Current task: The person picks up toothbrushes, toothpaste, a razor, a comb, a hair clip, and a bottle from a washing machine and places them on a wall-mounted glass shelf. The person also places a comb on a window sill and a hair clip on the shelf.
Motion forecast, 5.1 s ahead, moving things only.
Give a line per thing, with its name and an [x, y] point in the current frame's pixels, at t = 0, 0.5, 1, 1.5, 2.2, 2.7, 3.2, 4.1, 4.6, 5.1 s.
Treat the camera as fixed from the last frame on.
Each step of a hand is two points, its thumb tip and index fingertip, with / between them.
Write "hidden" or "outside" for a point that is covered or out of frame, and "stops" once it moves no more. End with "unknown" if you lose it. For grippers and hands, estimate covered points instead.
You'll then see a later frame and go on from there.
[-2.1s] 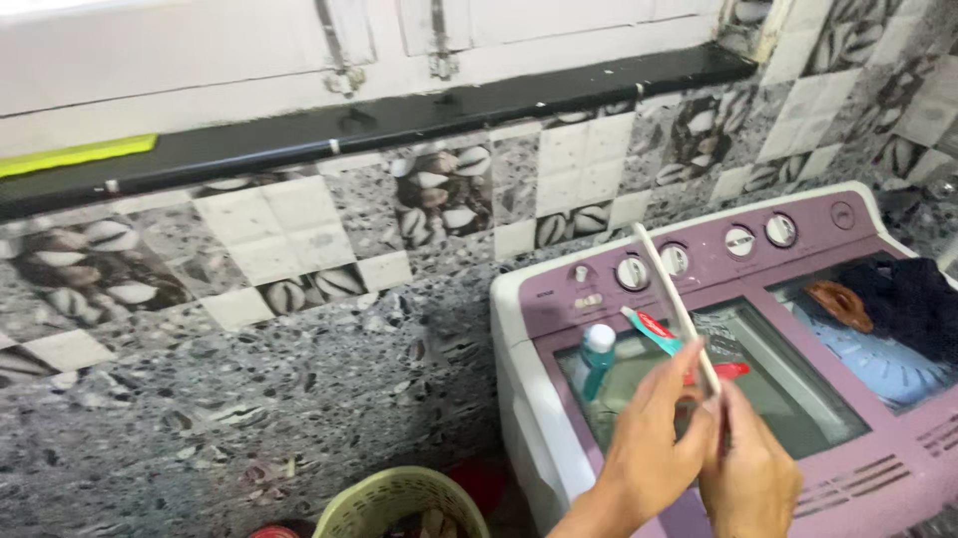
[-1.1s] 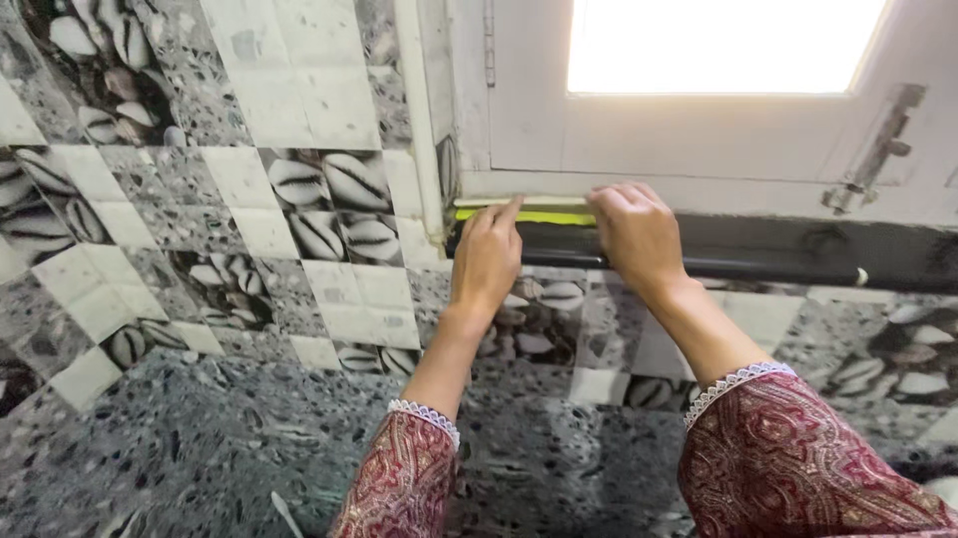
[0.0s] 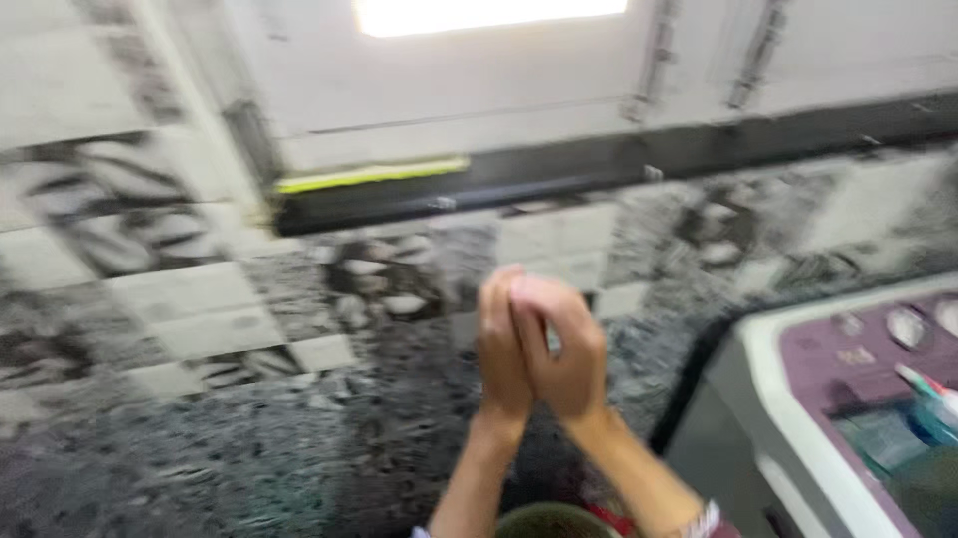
left hand: [525, 300]/[516, 276] outside outside outside outside unknown
right hand: [519, 310]/[521, 293] outside outside outside outside unknown

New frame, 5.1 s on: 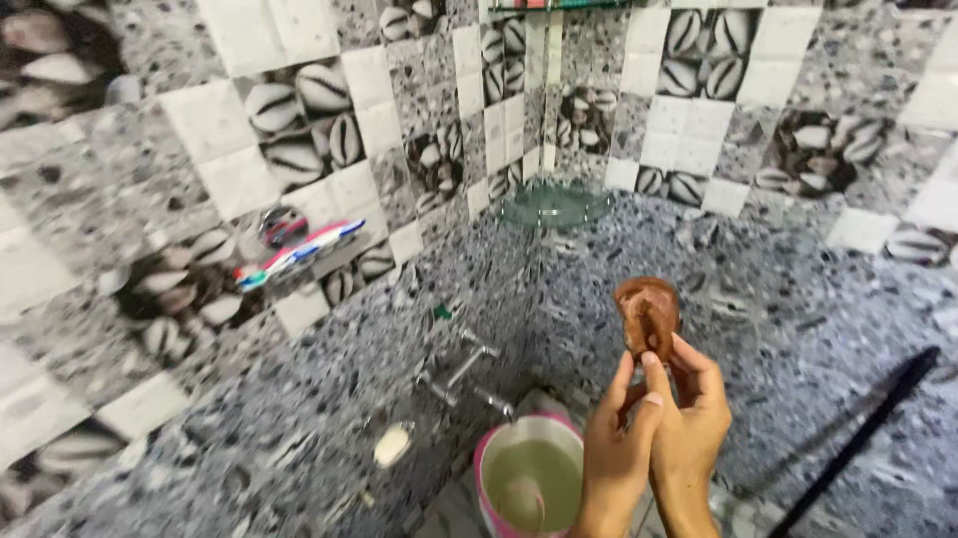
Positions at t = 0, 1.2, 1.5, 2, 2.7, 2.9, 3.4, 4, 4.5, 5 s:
brown hair clip: [648, 315] [580, 194] [579, 204] [581, 197] [581, 197] hidden hidden hidden hidden hidden
left hand: [655, 402]/[632, 358] [594, 227]/[581, 223] [582, 238]/[573, 233] [581, 238]/[578, 232] [484, 282]/[486, 278] [391, 372]/[391, 362] outside unknown
right hand: [652, 360]/[670, 342] [592, 197]/[597, 191] [584, 207]/[590, 200] [584, 210]/[586, 208] [494, 287]/[489, 282] [407, 359]/[398, 355] outside unknown

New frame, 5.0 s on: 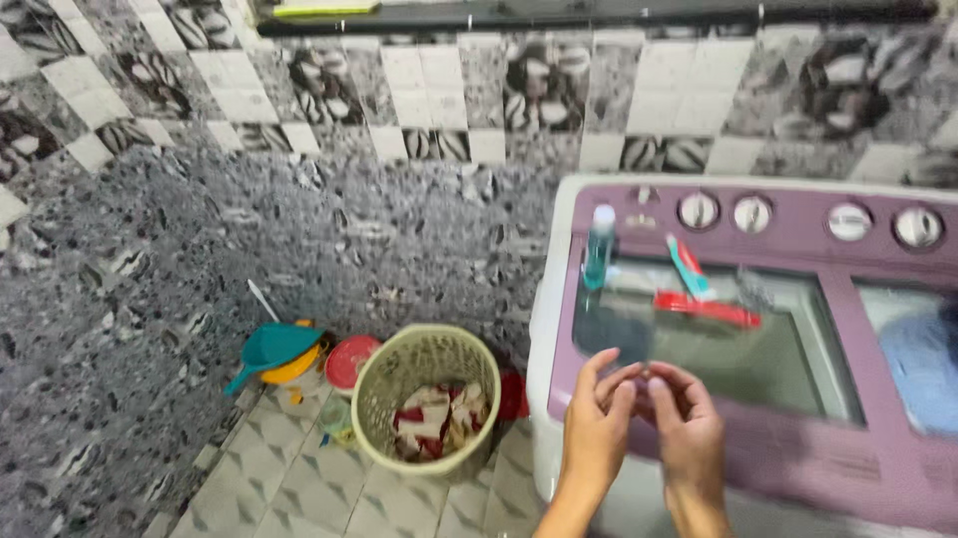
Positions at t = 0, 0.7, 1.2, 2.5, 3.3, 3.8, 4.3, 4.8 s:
teal bottle with white cap: [599, 248] [609, 264] [545, 157] outside outside hidden hidden hidden
left hand: [627, 384]/[618, 353] [610, 281]/[588, 260] [520, 186]/[513, 164] [401, 1]/outside [842, 346]/[902, 309] unknown
right hand: [659, 384]/[656, 370] [591, 280]/[616, 268] [532, 181]/[552, 167] outside [921, 380]/outside unknown

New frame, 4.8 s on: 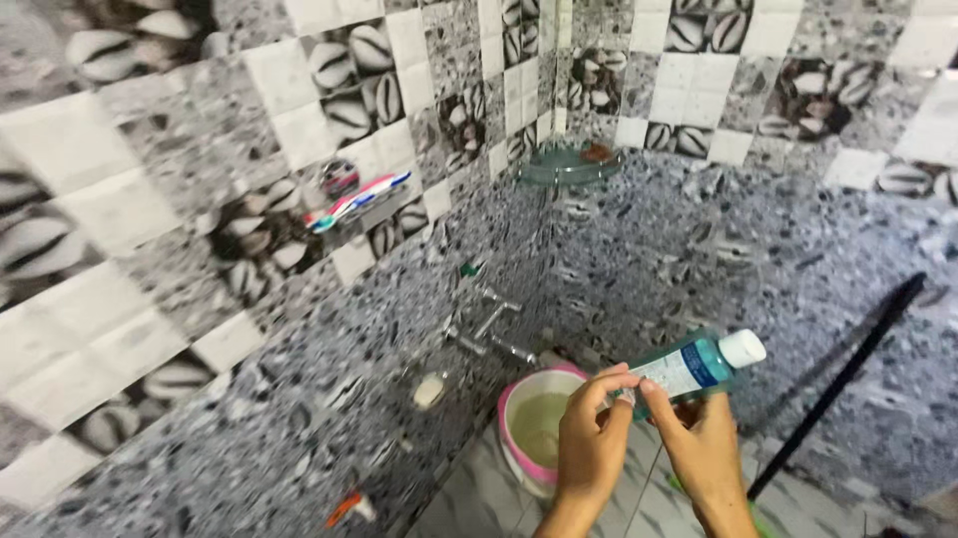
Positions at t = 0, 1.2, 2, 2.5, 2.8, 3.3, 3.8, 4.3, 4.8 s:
teal bottle with white cap: [690, 368] [570, 141] [548, 145] [546, 144] [541, 147] [538, 144] [547, 138] stops
left hand: [626, 394]/[633, 380] [564, 178]/[566, 177] [576, 166]/[576, 163] [575, 173]/[575, 170] [573, 178]/[573, 174] [558, 182]/[558, 178] [557, 179]/[557, 175] [562, 178]/[562, 173] [569, 193]/[570, 190]
right hand: [650, 385]/[669, 372] [567, 151]/[582, 144] [558, 153]/[561, 153] [564, 155]/[562, 156] [551, 150]/[556, 146] [536, 156]/[545, 134] [539, 149]/[554, 145] [558, 144]/[566, 146] [590, 162]/[595, 167]

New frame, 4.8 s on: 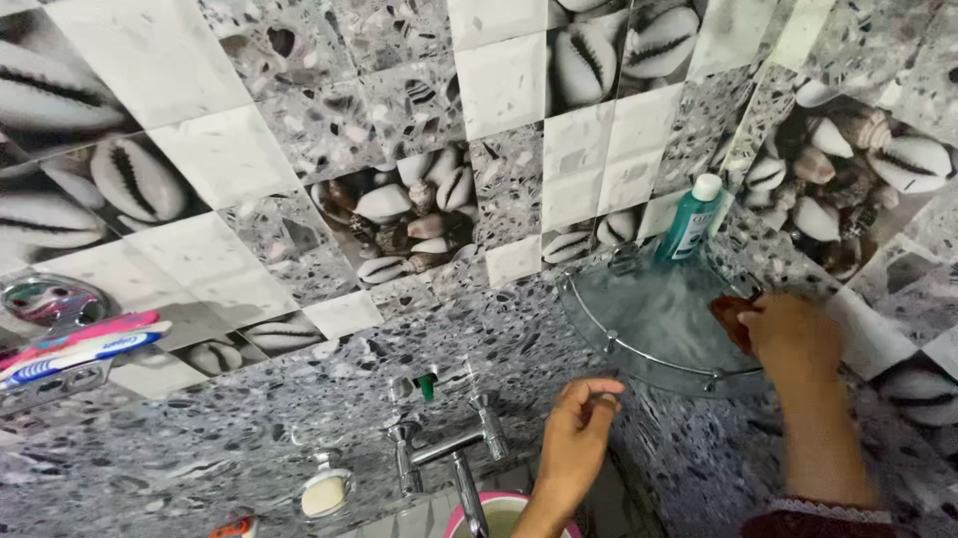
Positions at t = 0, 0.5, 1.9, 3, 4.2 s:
brown hair clip: [733, 318] [686, 281] hidden hidden hidden
left hand: [608, 400]/[618, 391] [582, 399]/[592, 390] outside unknown
right hand: [744, 315]/[755, 322] [695, 273]/[702, 267] outside unknown

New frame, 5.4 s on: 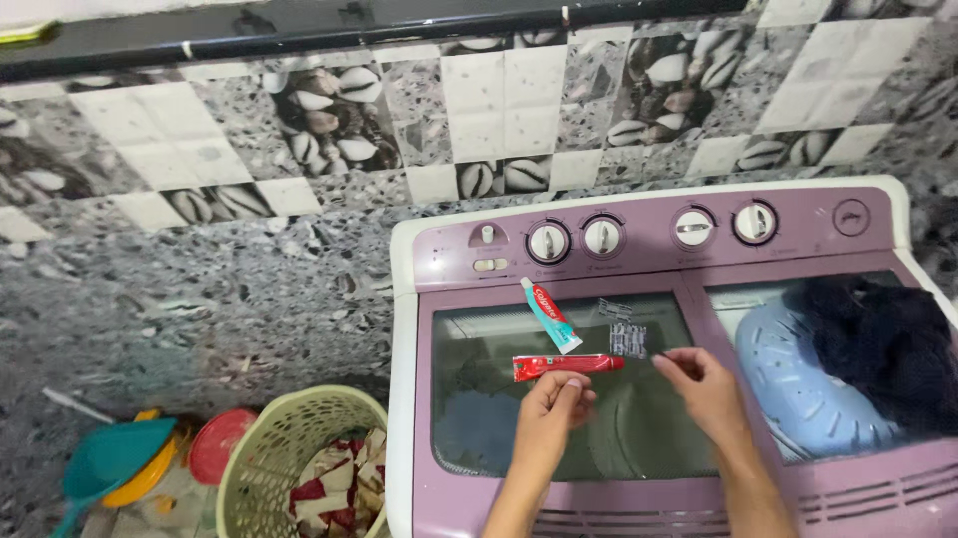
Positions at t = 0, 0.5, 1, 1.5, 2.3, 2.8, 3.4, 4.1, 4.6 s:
small stack of razor blades: [627, 339] [627, 339] [649, 353] [573, 358] [600, 375] [600, 386] [651, 335] [717, 373] outside
left hand: [572, 383]/[585, 384] [586, 379]/[597, 378] [594, 367]/[599, 358] [548, 360]/[558, 353] [579, 373]/[590, 362] [582, 383]/[589, 366] [569, 387]/[563, 370] [689, 392]/[694, 385] outside
right hand: [660, 361]/[666, 355] [636, 353]/[644, 318] [650, 354]/[652, 342] [609, 352]/[612, 317] [607, 359]/[593, 351] [604, 372]/[600, 365] [664, 329]/[662, 321] [720, 398]/[707, 392] outside

